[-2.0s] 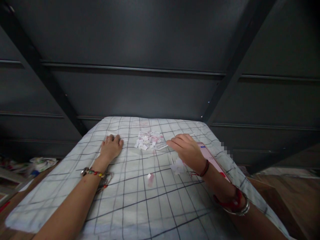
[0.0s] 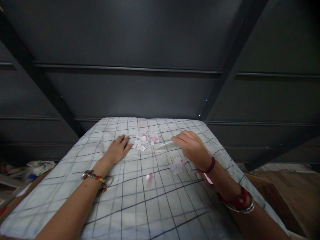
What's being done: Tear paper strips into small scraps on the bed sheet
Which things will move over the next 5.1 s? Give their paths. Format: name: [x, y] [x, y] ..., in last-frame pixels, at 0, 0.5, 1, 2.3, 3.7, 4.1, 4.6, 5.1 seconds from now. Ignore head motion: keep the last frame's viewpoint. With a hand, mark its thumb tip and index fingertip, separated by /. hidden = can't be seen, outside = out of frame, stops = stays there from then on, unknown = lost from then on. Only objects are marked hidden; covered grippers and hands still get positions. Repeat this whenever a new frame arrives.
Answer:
white plastic comb: [166, 143] [163, 144] [169, 144] [159, 160] [172, 139] [175, 142] [179, 142] [180, 142]
white paper scrap: hidden hidden hidden [161, 148] [161, 148] [162, 150] [166, 152] [169, 155]
right hand: [180, 139]/[170, 141] [177, 141]/[168, 144] [189, 141]/[175, 140] [180, 155]/[167, 159] [187, 136]/[176, 136] [189, 138]/[179, 137] [195, 136]/[184, 138] [198, 137]/[185, 138]

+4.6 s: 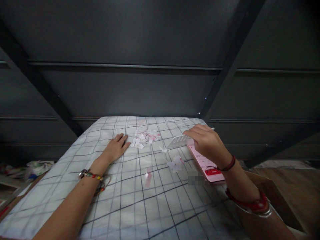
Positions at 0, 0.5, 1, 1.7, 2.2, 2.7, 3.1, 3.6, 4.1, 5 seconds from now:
white plastic comb: [178, 141] [179, 140] [181, 142] [176, 143] [178, 145] [177, 141] [161, 142] [167, 146] [170, 143] [169, 144]
white paper scrap: [165, 151] [168, 154] [168, 154] [168, 154] [169, 157] stops
right hand: [194, 134]/[182, 136] [197, 135]/[184, 136] [198, 135]/[186, 139] [192, 136]/[182, 141] [192, 136]/[181, 141] [191, 135]/[178, 138] [174, 138]/[167, 140] [184, 140]/[172, 144] [187, 137]/[176, 140] [189, 140]/[177, 144]

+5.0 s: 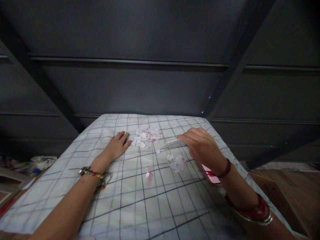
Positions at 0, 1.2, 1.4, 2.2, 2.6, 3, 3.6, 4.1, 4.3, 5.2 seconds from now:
white plastic comb: [171, 143] [172, 137] [171, 140] [170, 138] [176, 141] [181, 151] [178, 145] [177, 154] [175, 154] [180, 152]
right hand: [192, 140]/[180, 143] [189, 133]/[178, 135] [188, 134]/[178, 138] [187, 134]/[177, 136] [193, 135]/[181, 138] [200, 137]/[190, 146] [195, 136]/[185, 143] [196, 141]/[186, 151] [188, 143]/[184, 151] [199, 140]/[189, 149]

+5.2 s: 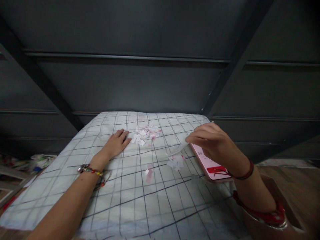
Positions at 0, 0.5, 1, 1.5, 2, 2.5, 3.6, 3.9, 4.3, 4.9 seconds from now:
white plastic comb: [179, 149] [173, 147] [170, 136] [160, 136] [160, 140] [161, 143] [159, 149] [160, 144] [158, 139] [158, 151]
pink paper scrap: hidden hidden hidden [148, 143] [148, 146] [149, 149] [150, 160] stops
left hand: [130, 138]/[128, 132] [130, 138]/[128, 132] [129, 138]/[128, 132] [129, 138]/[128, 132] [129, 139]/[128, 132] [129, 139]/[128, 133] [129, 139]/[127, 133] [129, 138]/[128, 133] [129, 139]/[128, 132] [122, 135]/[121, 131]
right hand: [198, 137]/[188, 146] [184, 140]/[179, 147] [187, 134]/[175, 135] [178, 136]/[167, 136] [177, 137]/[167, 139] [179, 138]/[167, 141] [177, 143]/[168, 149] [180, 141]/[169, 145] [175, 139]/[166, 142] [175, 145]/[166, 152]

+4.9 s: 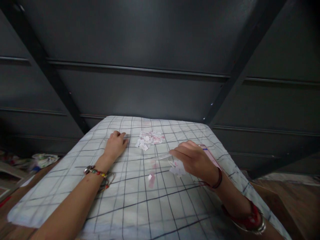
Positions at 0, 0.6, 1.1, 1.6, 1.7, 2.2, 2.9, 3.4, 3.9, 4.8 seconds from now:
white plastic comb: [163, 157] [165, 144] [158, 147] [168, 148] [164, 147] [176, 148] [175, 146] [164, 132] [155, 141] [155, 150]
right hand: [179, 151]/[171, 157] [185, 146]/[172, 144] [170, 145]/[165, 147] [181, 141]/[173, 144] [181, 139]/[171, 142] [190, 138]/[180, 141] [192, 134]/[183, 137] [173, 128]/[170, 129] [165, 138]/[161, 138] [165, 144]/[161, 145]

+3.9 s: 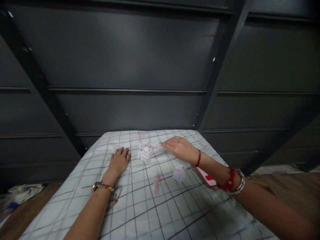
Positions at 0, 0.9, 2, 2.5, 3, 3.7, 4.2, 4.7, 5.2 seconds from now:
white plastic comb: [157, 151] [158, 158] [156, 162] [154, 160] [157, 162] [164, 154] [167, 146] [159, 142] [166, 143]
right hand: [164, 147]/[161, 147] [166, 151]/[162, 153] [165, 156]/[163, 159] [164, 153]/[161, 156] [166, 154]/[163, 157] [175, 152]/[171, 154] [180, 143]/[172, 144] [171, 139]/[163, 140] [178, 141]/[170, 141]

